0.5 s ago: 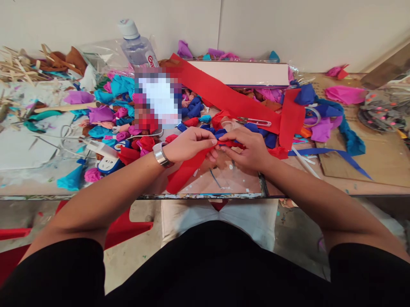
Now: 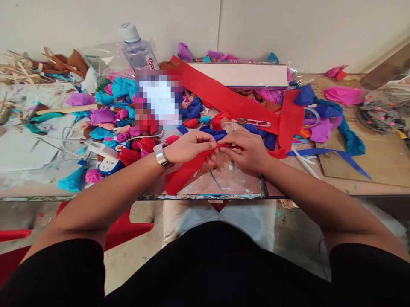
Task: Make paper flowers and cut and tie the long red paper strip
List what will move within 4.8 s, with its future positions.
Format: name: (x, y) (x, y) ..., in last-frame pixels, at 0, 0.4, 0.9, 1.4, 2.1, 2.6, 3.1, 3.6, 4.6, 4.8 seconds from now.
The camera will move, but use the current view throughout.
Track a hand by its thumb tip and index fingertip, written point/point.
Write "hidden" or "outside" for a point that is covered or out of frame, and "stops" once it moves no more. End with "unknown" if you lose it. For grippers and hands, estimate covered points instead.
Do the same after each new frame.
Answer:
left hand: (220, 147)/(216, 154) (219, 148)/(216, 153) (218, 148)/(215, 154) (222, 154)/(218, 159) (221, 155)/(218, 158) (225, 151)/(217, 158) (219, 147)/(215, 152) (219, 148)/(216, 153) (218, 146)/(217, 145) (218, 147)/(217, 146)

